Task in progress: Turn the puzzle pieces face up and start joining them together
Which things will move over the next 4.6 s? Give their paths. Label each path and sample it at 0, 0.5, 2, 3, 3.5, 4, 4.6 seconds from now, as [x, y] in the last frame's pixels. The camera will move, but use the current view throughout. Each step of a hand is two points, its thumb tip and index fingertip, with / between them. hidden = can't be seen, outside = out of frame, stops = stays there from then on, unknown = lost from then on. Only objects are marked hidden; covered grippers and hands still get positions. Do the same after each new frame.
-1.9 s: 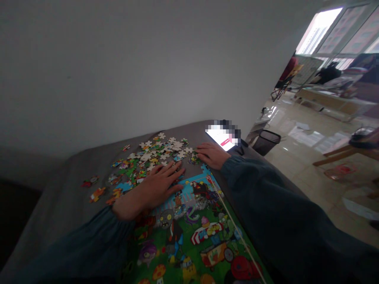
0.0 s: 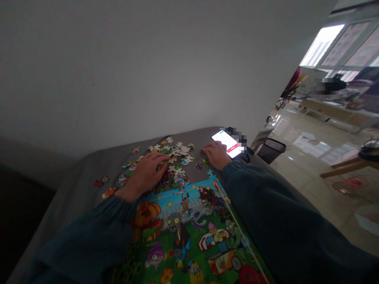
left hand: [169, 163]/[171, 160] [174, 171]/[177, 163] [158, 164]/[160, 162] [159, 167]/[156, 167] [156, 167]/[163, 169] [174, 178]/[178, 169] [174, 181]/[176, 169]
right hand: [204, 150]/[203, 151] [184, 181]/[178, 173] [189, 167]/[189, 164] [184, 181]/[182, 179] [185, 177]/[178, 171] [183, 180]/[178, 174] [185, 177]/[179, 171]

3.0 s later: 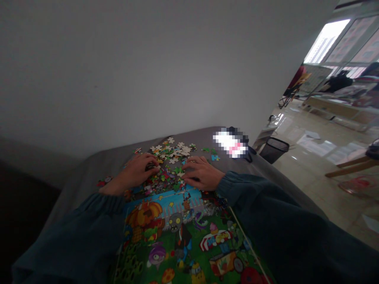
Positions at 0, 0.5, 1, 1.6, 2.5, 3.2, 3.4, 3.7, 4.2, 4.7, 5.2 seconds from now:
blue puzzle piece with pale back: hidden hidden hidden [186, 165] [189, 162] [199, 158] hidden hidden hidden hidden hidden
left hand: [160, 168]/[157, 168] [158, 168]/[164, 169] [175, 179]/[180, 170] [175, 182]/[177, 170] [175, 182]/[177, 169] [180, 176]/[184, 166] [185, 182]/[191, 173] [183, 177]/[187, 173] [177, 169]/[178, 169] [178, 173]/[181, 163] [180, 175]/[182, 165]
right hand: [185, 182]/[183, 180] [186, 178]/[180, 171] [185, 181]/[180, 174] [186, 178]/[181, 172] [198, 165]/[194, 162] [200, 160]/[195, 157] [195, 165]/[189, 161] [193, 165]/[187, 161] [191, 164]/[185, 163] [196, 161]/[189, 160] [194, 159]/[191, 158]

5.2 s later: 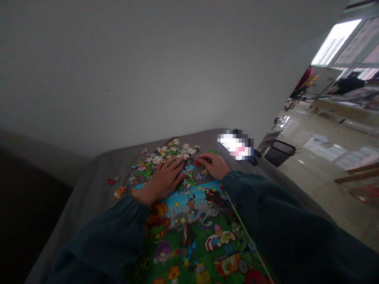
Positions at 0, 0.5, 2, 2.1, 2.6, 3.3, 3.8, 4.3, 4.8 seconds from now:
left hand: [185, 175]/[187, 165] [184, 173]/[187, 167] [186, 165]/[189, 168] [186, 165]/[188, 168] [181, 173]/[183, 177] [178, 168]/[182, 171] stops
right hand: [199, 160]/[196, 159] [196, 166]/[192, 163] [195, 170]/[195, 166] [195, 170]/[195, 166] [203, 158]/[200, 157] [190, 150]/[187, 150] [198, 164]/[198, 162] [205, 158]/[206, 158] [208, 154]/[204, 149]

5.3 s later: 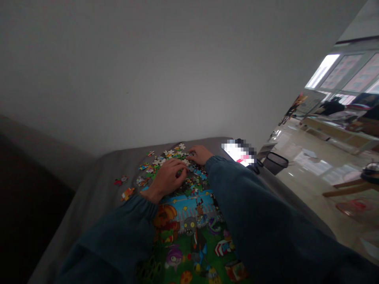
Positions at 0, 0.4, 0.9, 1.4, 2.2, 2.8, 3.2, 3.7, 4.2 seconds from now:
white-backed puzzle piece: [192, 154] [202, 154] hidden hidden hidden hidden hidden hidden hidden
left hand: [186, 170]/[188, 173] [185, 170]/[188, 173] [186, 171]/[189, 173] [185, 171]/[189, 173] [176, 167]/[178, 162] [181, 171]/[186, 166] [176, 163]/[179, 162] [158, 155]/[163, 155] [171, 168]/[171, 163]
right hand: [186, 158]/[187, 153] [202, 150]/[203, 147] [190, 160]/[189, 157] [198, 160]/[197, 161] [194, 155]/[193, 155] [188, 162]/[190, 157] [195, 156]/[193, 155] [192, 159]/[191, 157] [175, 161]/[171, 156]

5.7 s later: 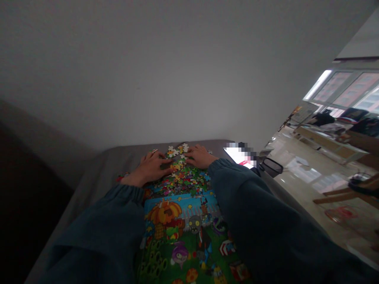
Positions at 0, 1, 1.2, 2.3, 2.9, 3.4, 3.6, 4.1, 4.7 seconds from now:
white-backed puzzle piece: hidden hidden hidden [164, 162] [162, 162] [163, 163] [163, 163] [156, 157] hidden
left hand: [173, 170]/[173, 162] [170, 162]/[169, 162] [167, 159]/[166, 160] [160, 161]/[163, 157] [157, 159]/[159, 157] [158, 160]/[159, 157] [159, 161]/[160, 158] [157, 156]/[156, 154] [167, 164]/[170, 161]
right hand: [185, 161]/[183, 157] [186, 159]/[186, 157] [188, 152]/[187, 156] [190, 156]/[190, 154] [196, 152]/[195, 152] [201, 149]/[198, 148] [201, 155]/[198, 154] [168, 170]/[162, 166] [177, 163]/[173, 161]

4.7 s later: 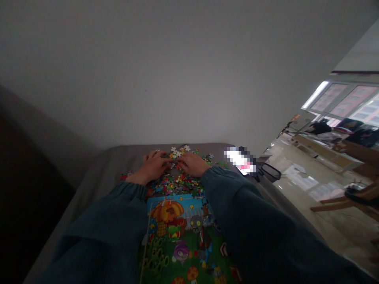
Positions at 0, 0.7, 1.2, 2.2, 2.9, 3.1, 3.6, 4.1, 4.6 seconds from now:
white-backed puzzle piece: [174, 149] [172, 153] [172, 153] [171, 153] [174, 157] [174, 152] hidden hidden hidden
left hand: [169, 165]/[173, 161] [168, 167]/[167, 167] [165, 157]/[162, 159] [159, 162]/[162, 160] [161, 166]/[164, 163] [162, 167]/[164, 164] [162, 157]/[161, 155] [141, 141]/[145, 138] [149, 135]/[151, 132]
right hand: [179, 163]/[176, 161] [175, 156]/[175, 153] unknown

